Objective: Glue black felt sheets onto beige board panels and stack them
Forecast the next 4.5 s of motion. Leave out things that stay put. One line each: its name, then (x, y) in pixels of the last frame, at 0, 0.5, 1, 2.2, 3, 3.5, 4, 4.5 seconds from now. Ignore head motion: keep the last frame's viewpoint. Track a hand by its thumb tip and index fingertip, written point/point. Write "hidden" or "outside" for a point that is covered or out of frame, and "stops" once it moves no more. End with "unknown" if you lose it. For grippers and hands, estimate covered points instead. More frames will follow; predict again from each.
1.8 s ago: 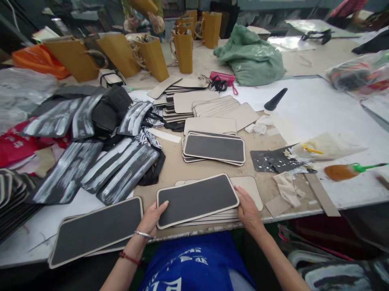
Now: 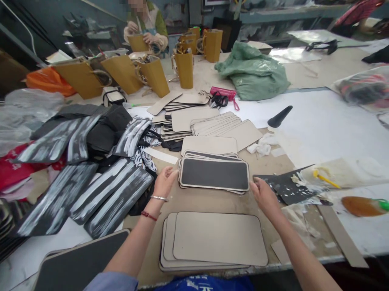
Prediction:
glue-streaked black felt sheet: (120, 202) (120, 202) (120, 202) (82, 227) (136, 245) (203, 252) (203, 242) (202, 242)
beige board panel: (219, 238) (208, 239) (201, 246) stops
stack of beige board panels: (213, 241) (207, 243) (200, 253) stops
left hand: (179, 173)/(175, 170) (172, 235)/(168, 222) (139, 246)/(138, 237) (63, 226)/(71, 234) outside/(47, 288) (160, 247)/(159, 256) (161, 243)/(160, 253) (163, 242)/(162, 250)
right hand: (253, 184)/(253, 184) (248, 230)/(249, 227) (212, 214)/(215, 206) (77, 246)/(65, 247) (196, 217)/(193, 220) (248, 249)/(250, 252) (241, 234)/(245, 242) (243, 234)/(246, 243)

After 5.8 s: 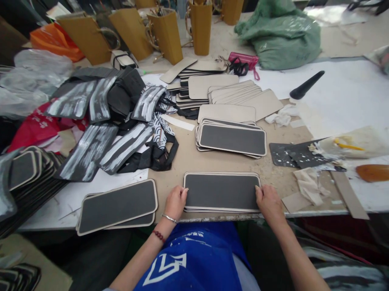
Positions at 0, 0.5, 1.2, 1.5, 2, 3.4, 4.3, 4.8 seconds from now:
left hand: (186, 189)/(184, 196) (187, 190)/(184, 196) (187, 190)/(184, 197) (186, 189)/(184, 196) (186, 190)/(184, 196) (210, 188)/(210, 173) (214, 188)/(210, 172) (176, 180)/(175, 173)
right hand: (257, 187)/(259, 194) (258, 186)/(259, 194) (258, 188)/(261, 195) (257, 188)/(262, 195) (219, 186)/(224, 170) (225, 189)/(227, 173) (259, 196)/(261, 191) (274, 208)/(279, 199)

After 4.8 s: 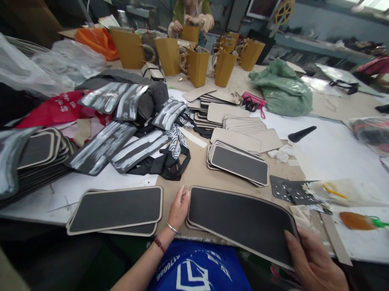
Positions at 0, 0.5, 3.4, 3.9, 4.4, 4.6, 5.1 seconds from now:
glue-streaked black felt sheet: (240, 220) (231, 202) (238, 163) stops
glue-streaked black felt sheet: (170, 114) (170, 114) (170, 113) (180, 106) (237, 165) (235, 182) (229, 212)
beige board panel: (240, 220) (231, 202) (238, 163) stops
left hand: (189, 192)/(186, 185) (199, 187)/(197, 189) unknown
right hand: (287, 237)/(288, 229) (275, 206)/(272, 205) (161, 126)/(162, 127) (180, 105)/(183, 106) (277, 157)/(279, 160) (289, 189)/(289, 195) (265, 221)/(266, 229)

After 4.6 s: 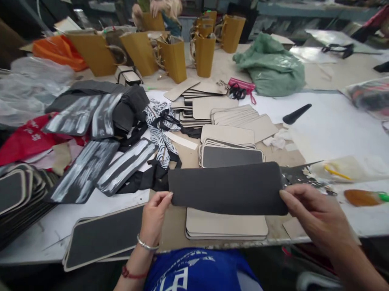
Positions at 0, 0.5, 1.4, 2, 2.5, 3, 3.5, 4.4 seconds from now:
glue-streaked black felt sheet: (226, 189) (228, 215) (227, 213) (226, 213) (225, 213) (225, 212) (227, 214) (225, 213)
left hand: (173, 194)/(172, 196) (196, 217)/(191, 225) (191, 217)/(191, 223) stops
right hand: (283, 195)/(284, 199) (267, 219)/(269, 225) (262, 216)/(265, 221) stops

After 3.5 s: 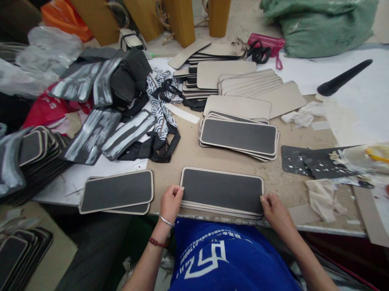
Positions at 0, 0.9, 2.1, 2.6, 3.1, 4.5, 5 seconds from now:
glue-streaked black felt sheet: (222, 191) (219, 189) (221, 190) (220, 189) (220, 189) (213, 192) (215, 192)
beige board panel: (222, 191) (222, 191) (222, 191) (222, 191) (222, 191) (213, 192) (215, 192)
left hand: (183, 188)/(182, 193) (183, 187)/(182, 192) (209, 187)/(210, 172) (208, 184)/(208, 170) (207, 184)/(207, 169) (180, 180)/(183, 181) (179, 180)/(180, 185)
right hand: (260, 198)/(264, 203) (262, 198)/(265, 203) (260, 197)/(264, 203) (213, 189)/(216, 172) (238, 187)/(247, 169) (253, 188)/(252, 188) (250, 189)/(254, 196)

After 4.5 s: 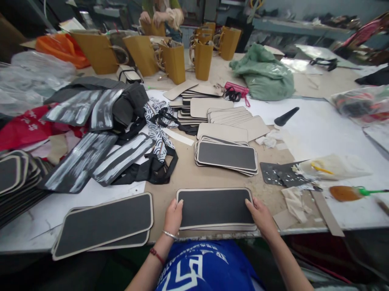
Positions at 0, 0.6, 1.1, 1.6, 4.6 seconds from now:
glue-streaked black felt sheet: (215, 208) (215, 208) (214, 207) (211, 208) (225, 146)
beige board panel: (215, 208) (215, 208) (214, 207) (211, 208) (225, 146)
left hand: (184, 200)/(186, 201) (182, 199)/(183, 205) (182, 199)/(182, 205) (182, 200)/(181, 206) (36, 186)/(53, 189)
right hand: (247, 200)/(246, 201) (245, 201)/(248, 207) (245, 200)/(244, 206) (245, 201)/(243, 207) (129, 144)/(135, 146)

